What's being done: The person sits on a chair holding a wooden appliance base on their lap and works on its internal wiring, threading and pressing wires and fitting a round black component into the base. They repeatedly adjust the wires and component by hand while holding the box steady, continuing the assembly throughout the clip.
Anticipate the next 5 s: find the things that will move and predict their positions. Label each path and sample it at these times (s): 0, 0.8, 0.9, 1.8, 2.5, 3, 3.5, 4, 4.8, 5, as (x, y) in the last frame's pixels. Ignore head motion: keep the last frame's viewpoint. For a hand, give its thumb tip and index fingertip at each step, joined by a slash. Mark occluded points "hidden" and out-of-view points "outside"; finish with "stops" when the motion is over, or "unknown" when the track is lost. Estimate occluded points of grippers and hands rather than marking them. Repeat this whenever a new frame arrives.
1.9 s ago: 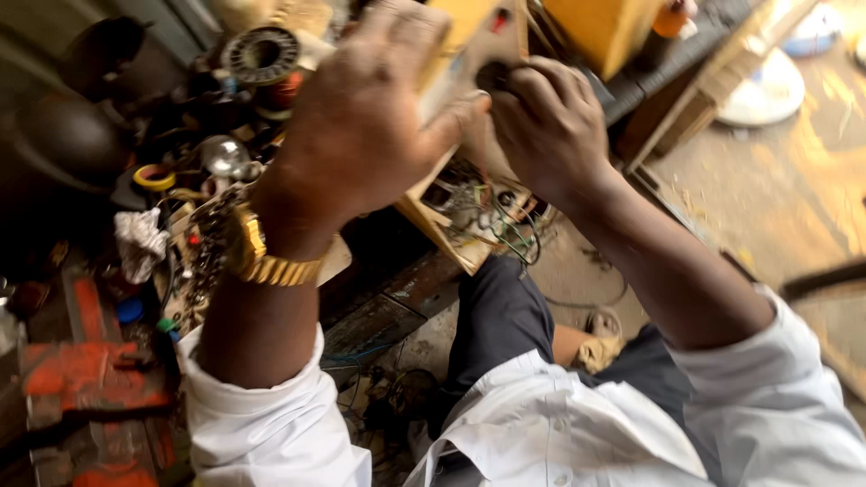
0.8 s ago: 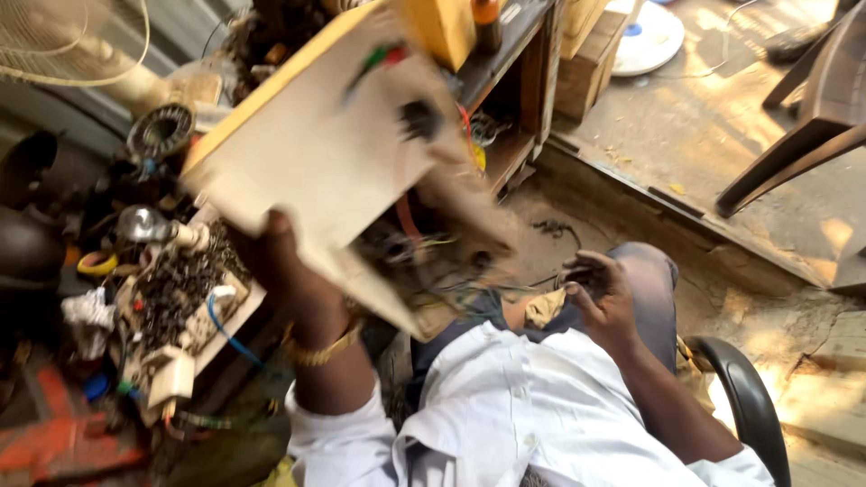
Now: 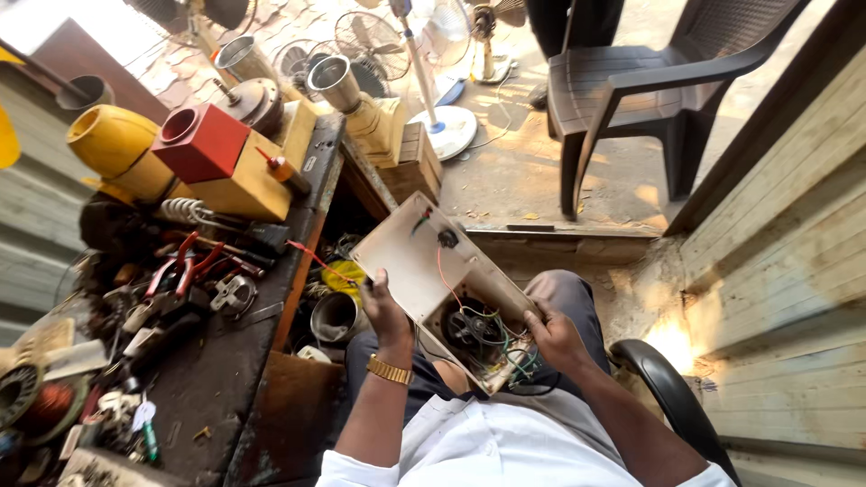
yellow and cream appliance base with wiring: (447, 291) (502, 297) (507, 300) (501, 296) (513, 295) stops
left hand: (376, 266)/(377, 260) (472, 292)/(459, 278) (477, 293)/(462, 280) (479, 281)/(459, 266) (484, 277)/(469, 267) (477, 273)/(465, 264) (475, 278)/(461, 269) (476, 289)/(458, 275) (479, 289)/(461, 277) (480, 290)/(463, 280)
right hand: (525, 313)/(523, 303) (547, 303)/(549, 290) (542, 300)/(540, 286) (512, 265)/(513, 264) (602, 130)/(647, 97) (496, 259)/(502, 243) (509, 267)/(505, 271) (513, 251)/(504, 256) stops

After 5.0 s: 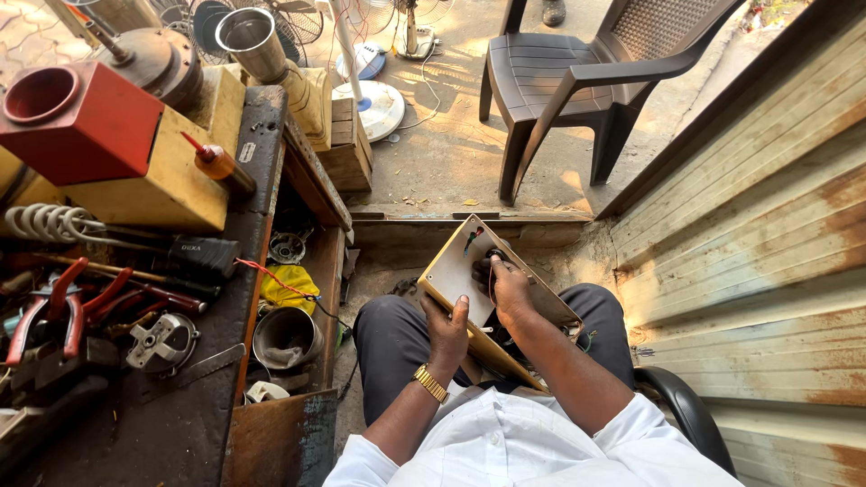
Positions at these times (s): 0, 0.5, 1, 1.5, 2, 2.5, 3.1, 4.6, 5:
yellow and cream appliance base with wiring: (495, 298) (492, 298) (491, 299) (493, 300) (494, 300) (492, 300) (481, 308) stops
left hand: (466, 297)/(441, 286) (465, 295)/(441, 287) (462, 292)/(437, 282) (460, 296)/(437, 285) (461, 298)/(434, 287) (461, 307)/(438, 295) (400, 277)/(362, 244) (430, 307)/(411, 277) (430, 315)/(405, 284)
right hand: (493, 252)/(480, 258) (490, 250)/(477, 255) (485, 245)/(475, 251) (484, 243)/(472, 251) (482, 246)/(472, 250) (480, 251)/(468, 254) (457, 262)/(452, 274) (454, 269)/(445, 278) (454, 272)/(445, 282)

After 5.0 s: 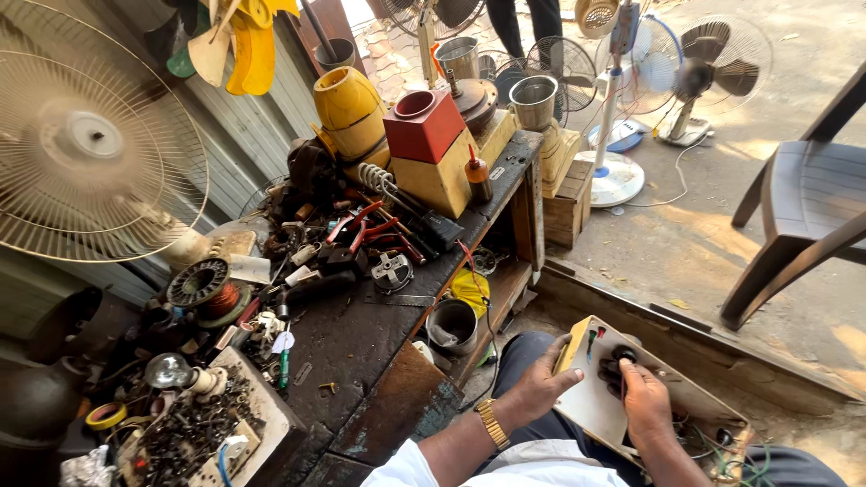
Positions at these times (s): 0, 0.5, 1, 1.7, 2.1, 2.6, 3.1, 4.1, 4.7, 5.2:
yellow and cream appliance base with wiring: (641, 398) (648, 406) (647, 404) (641, 405) (637, 408) (636, 414) (641, 416) (642, 415) (639, 420) (639, 412)
left hand: (581, 372)/(570, 336) (582, 376)/(571, 339) (586, 389)/(569, 346) (579, 369)/(555, 321) (453, 220)/(434, 145) (563, 310)/(584, 277) (603, 372)/(594, 310) (584, 378)/(582, 331) (551, 316)/(551, 282) (595, 377)/(580, 326)
right hand: (624, 352)/(610, 358) (623, 354)/(610, 363) (625, 352)/(619, 361) (619, 358)/(605, 362) (619, 370)/(605, 374) (614, 373)/(601, 382) (614, 369)/(600, 372) stops

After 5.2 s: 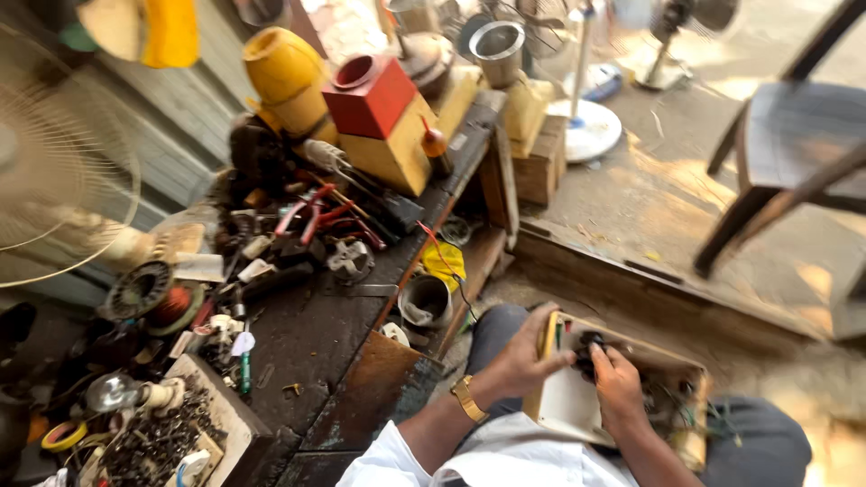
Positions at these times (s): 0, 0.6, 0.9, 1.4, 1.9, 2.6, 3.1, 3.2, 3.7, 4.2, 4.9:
left hand: (571, 358)/(555, 304) (560, 357)/(549, 312) (561, 356)/(550, 312) (561, 356)/(551, 312) (435, 461)/(503, 430) (560, 344)/(556, 318) (560, 344)/(556, 320) (560, 344)/(556, 319) (560, 340)/(557, 316) (565, 336)/(560, 314) (563, 343)/(562, 322)

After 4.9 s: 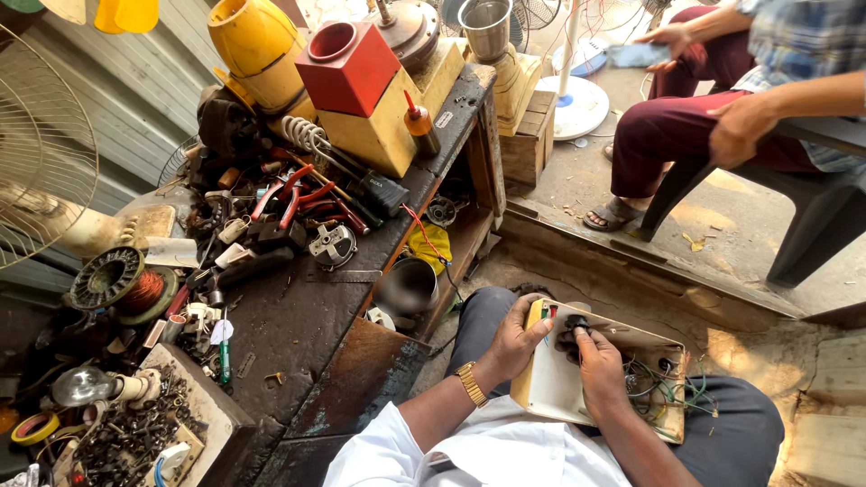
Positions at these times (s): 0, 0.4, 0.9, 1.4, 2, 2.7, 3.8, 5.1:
left hand: (550, 323)/(549, 302) (550, 322)/(548, 301) (548, 321)/(547, 300) (446, 244)/(475, 202) (547, 304)/(546, 271) (380, 215)/(459, 171) (426, 216)/(485, 183) (582, 325)/(582, 285)

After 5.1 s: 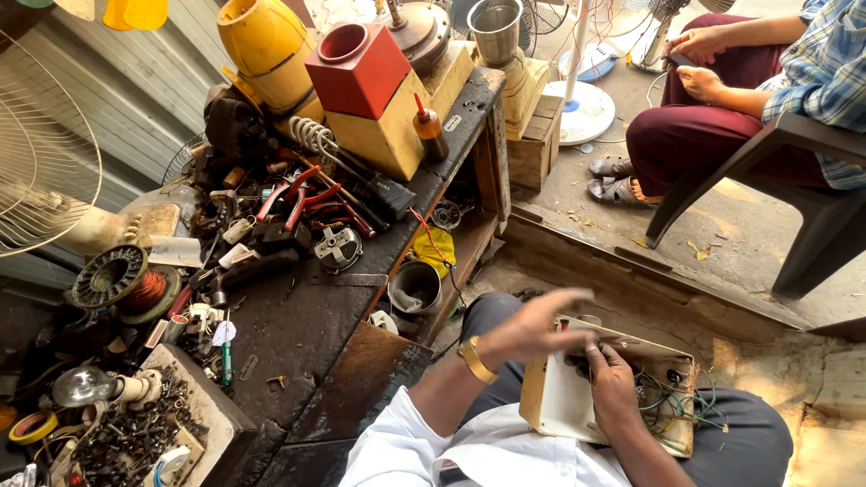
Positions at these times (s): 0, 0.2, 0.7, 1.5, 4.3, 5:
left hand: (589, 334)/(589, 294) (592, 336)/(586, 299) (579, 323)/(577, 306) (553, 295)/(550, 280) (525, 45)/outside (596, 321)/(590, 301)

